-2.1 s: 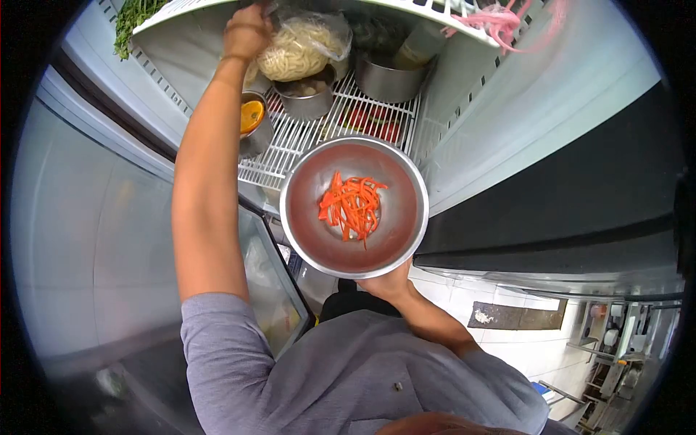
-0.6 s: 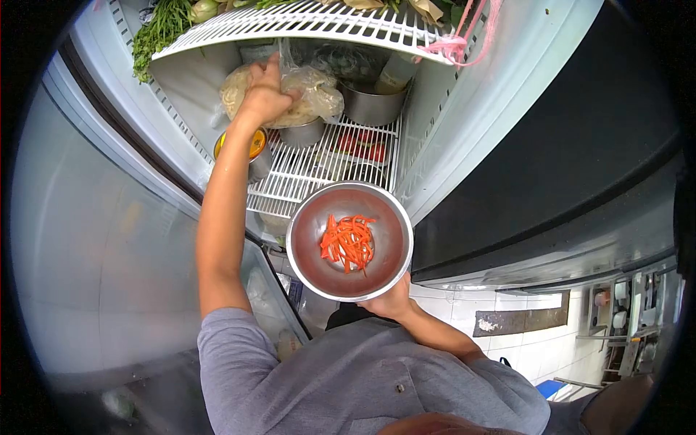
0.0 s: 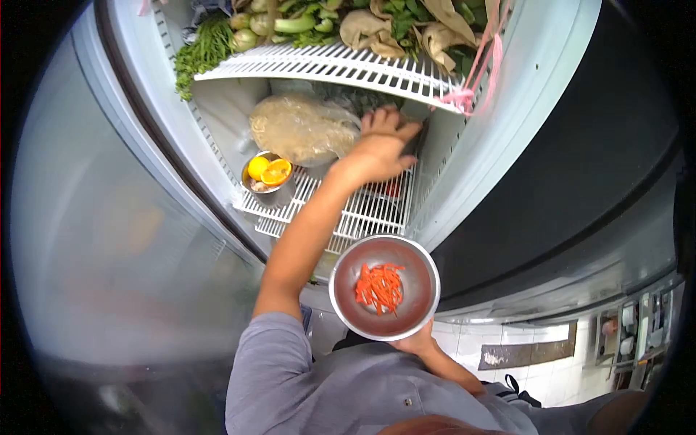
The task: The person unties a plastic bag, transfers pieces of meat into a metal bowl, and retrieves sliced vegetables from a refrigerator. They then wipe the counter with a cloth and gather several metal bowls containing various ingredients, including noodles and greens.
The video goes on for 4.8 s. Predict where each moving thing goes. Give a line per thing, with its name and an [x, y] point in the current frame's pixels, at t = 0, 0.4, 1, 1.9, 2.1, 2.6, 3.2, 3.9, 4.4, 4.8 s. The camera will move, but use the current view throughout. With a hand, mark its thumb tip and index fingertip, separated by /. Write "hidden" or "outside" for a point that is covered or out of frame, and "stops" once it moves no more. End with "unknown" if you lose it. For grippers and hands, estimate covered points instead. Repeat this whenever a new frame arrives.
metal bowl of red pepper strips: [384, 287] [412, 283] [435, 298] [482, 308] [506, 332] [565, 355] [598, 374] [625, 366] [639, 343] [646, 322]
plain steel container: hidden [369, 303] [390, 313] hidden hidden [548, 346] [587, 365] [616, 366] [631, 346] [641, 328]
steel container of sliced onions: hidden [364, 308] [381, 316] [447, 315] [461, 314] [539, 337] [581, 360] [611, 364] [626, 345] [636, 331]
left hand: [408, 159]/[415, 123] [310, 210]/[301, 202] [328, 246]/[323, 241] [395, 317]/[395, 312] [418, 309]/[419, 304] [479, 337]/[480, 336] [562, 333]/[561, 333] [613, 330]/[612, 330] [636, 318]/[634, 320] [651, 311]/[647, 315]
right hand: [374, 330]/[398, 295] [390, 333]/[412, 301] [403, 344]/[418, 319] [461, 328]/[476, 325] [473, 339]/[496, 338] [548, 340]/[562, 355] [593, 359]/[598, 374] [622, 360]/[626, 368] [636, 342]/[640, 346] [644, 323]/[647, 325]

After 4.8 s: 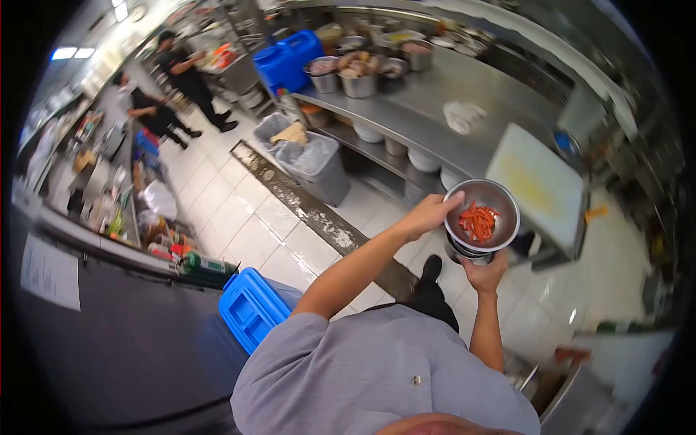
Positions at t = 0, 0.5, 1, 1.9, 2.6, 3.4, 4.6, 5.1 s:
metal bowl of red pepper strips: [481, 215] [456, 117] [456, 103] [407, 85] [418, 91] hidden hidden hidden
plain steel container: [472, 251] [460, 142] [442, 126] [413, 104] [416, 111] hidden hidden hidden
steel container of sliced onions: [468, 259] [459, 156] [448, 136] [446, 120] [446, 120] hidden hidden hidden
left hand: [455, 191]/[458, 206] [443, 113]/[442, 111] [444, 93]/[446, 94] [395, 88]/[396, 89] [365, 241]/[365, 244] [432, 418]/[436, 418] outside unknown
right hand: [459, 255]/[489, 232] [460, 147]/[475, 125] [476, 106]/[470, 105] [455, 89]/[454, 88] [454, 106]/[458, 108] [370, 222]/[366, 220] outside unknown

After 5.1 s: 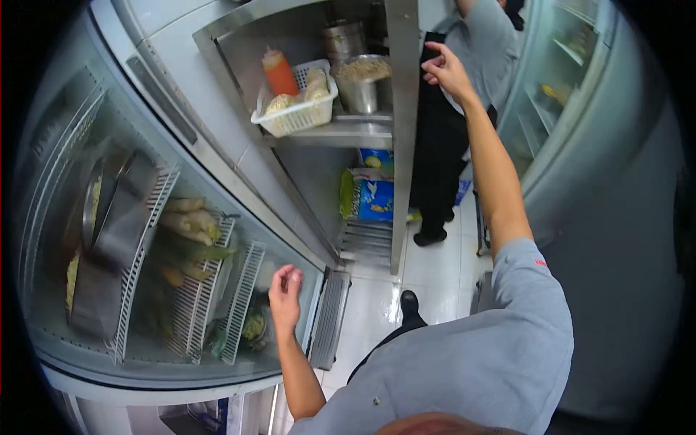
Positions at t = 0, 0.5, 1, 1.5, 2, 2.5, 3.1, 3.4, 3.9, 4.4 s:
steel container of brown sauce: [344, 29] [345, 21] [375, 23] [398, 27] [423, 33] [486, 105] outside outside hidden hidden
steel container of green vegetable pieces: [345, 43] [349, 34] [377, 38] [399, 42] [422, 54] [470, 133] outside outside hidden hidden
steel container of shredded carrots: hidden [352, 42] [378, 49] [401, 57] [422, 65] [462, 143] outside outside hidden hidden
steel container of chopped greens: hidden hidden hidden hidden [419, 78] [459, 152] outside outside hidden hidden
left hand: [296, 274]/[293, 267] [316, 274]/[302, 273] [331, 215]/[318, 210] [439, 166]/[436, 151] [429, 94]/[430, 92] [428, 153]/[456, 143] outside outside unknown
right hand: [423, 65]/[424, 48] [361, 35]/[338, 17] [349, 48]/[364, 20] [387, 50]/[409, 19] [418, 65]/[448, 33] [476, 152]/[522, 105] outside outside unknown

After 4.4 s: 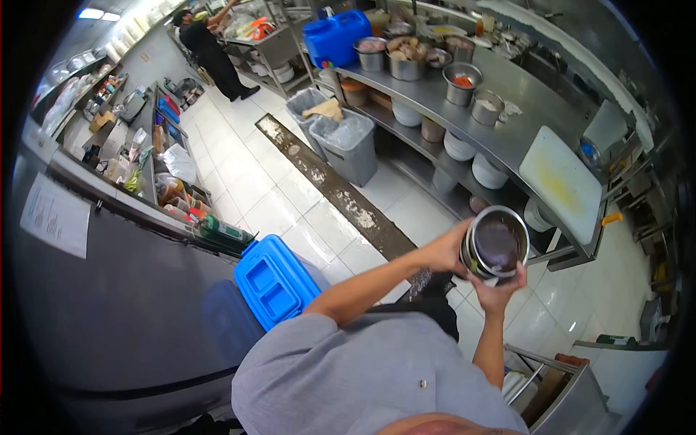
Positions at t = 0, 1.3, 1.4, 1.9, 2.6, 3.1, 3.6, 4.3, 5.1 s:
steel container of brown sauce: [498, 241] [523, 116] [523, 116] [529, 110] [530, 110] [529, 107] [532, 105] [544, 78] [533, 99]
steel container of green vegetable pieces: [471, 249] hidden hidden [546, 122] [546, 120] [546, 121] [548, 118] [562, 82] [541, 99]
steel container of shredded carrots: hidden hidden hidden [522, 136] [522, 133] [521, 132] [523, 129] [548, 100] [527, 120]
left hand: [470, 280]/[482, 221] [515, 99]/[513, 111] [518, 101]/[515, 112] [523, 103]/[518, 108] [526, 102]/[522, 108] [523, 101]/[521, 107] [526, 96]/[523, 104] [541, 71]/[540, 80] [532, 94]/[528, 97]
right hand: [467, 274]/[519, 262] [537, 111]/[528, 129] [536, 110]/[528, 129] [544, 107]/[542, 128] [544, 111]/[538, 130] [544, 112]/[539, 127] [546, 107]/[540, 122] [556, 78]/[550, 87] [541, 107]/[539, 109]

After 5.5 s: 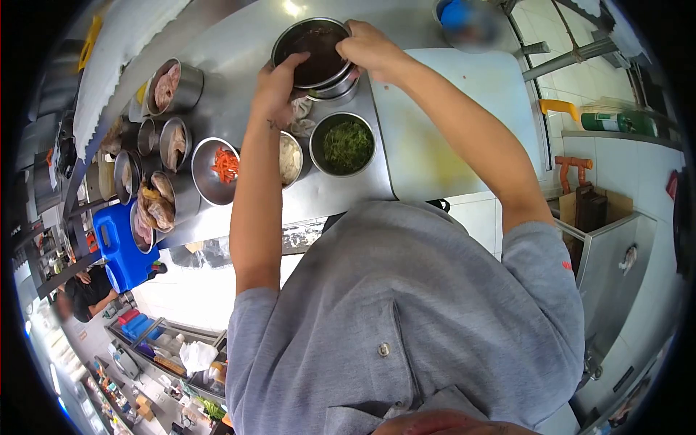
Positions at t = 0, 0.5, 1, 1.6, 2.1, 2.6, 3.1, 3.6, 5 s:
steel container of brown sauce: [312, 53] [311, 11] [333, 27] [333, 21] [336, 18] [315, 17] [204, 89] [197, 183] hidden
steel container of green vegetable pieces: [329, 85] [325, 27] [346, 43] [354, 39] [345, 32] stops
steel container of shredded carrots: [339, 92] [328, 80] stops
left hand: [303, 53]/[303, 57] [280, 11]/[273, 3] [304, 22]/[302, 20] [312, 22]/[310, 14] [314, 20]/[305, 12] outside [180, 118]/[184, 107] [175, 213]/[174, 196] [203, 253]/[209, 251]
right hand: [344, 47]/[338, 47] outside [350, 4]/[353, 8] [349, 3]/[349, 6] outside/[353, 2] outside [274, 85]/[266, 81] [244, 184]/[214, 169] [158, 36]/[154, 10]

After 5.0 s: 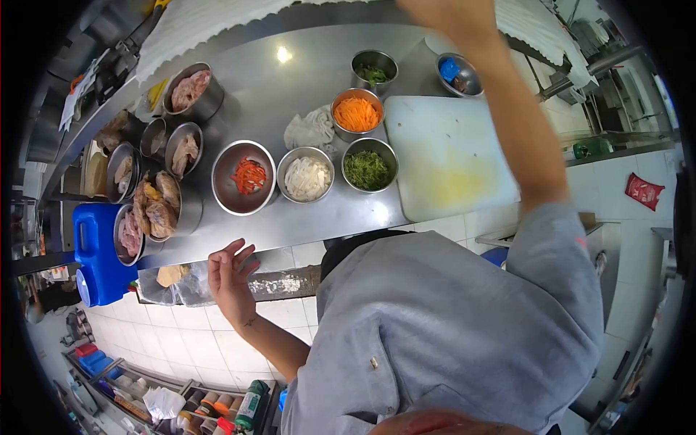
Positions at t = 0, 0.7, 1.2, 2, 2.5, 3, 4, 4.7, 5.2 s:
steel container of green vegetable pieces: [373, 73] [465, 83] [586, 60] [583, 66] [585, 57] [587, 48] stops
steel container of shredded carrots: [357, 113] [357, 113] [357, 113] [357, 113] [357, 113] [399, 91] hidden hidden hidden
steel container of chopped greens: [369, 165] [369, 165] [369, 165] [369, 165] [369, 165] [369, 165] [369, 165] [483, 97] outside
left hand: [228, 252]/[234, 252] [294, 222]/[294, 225] [299, 199]/[299, 201] [459, 19]/[473, 15] [319, 125]/[316, 119] [276, 229]/[273, 228] [297, 232]/[289, 223] [309, 208]/[304, 198] [302, 210]/[295, 202]
right hand: [378, 4]/outside [481, 110]/[489, 100] [606, 64]/[614, 71] [600, 63]/[608, 66] [435, 113]/[431, 101] [415, 126]/[422, 109] [500, 22]/[501, 2] [550, 136]/[549, 109] outside

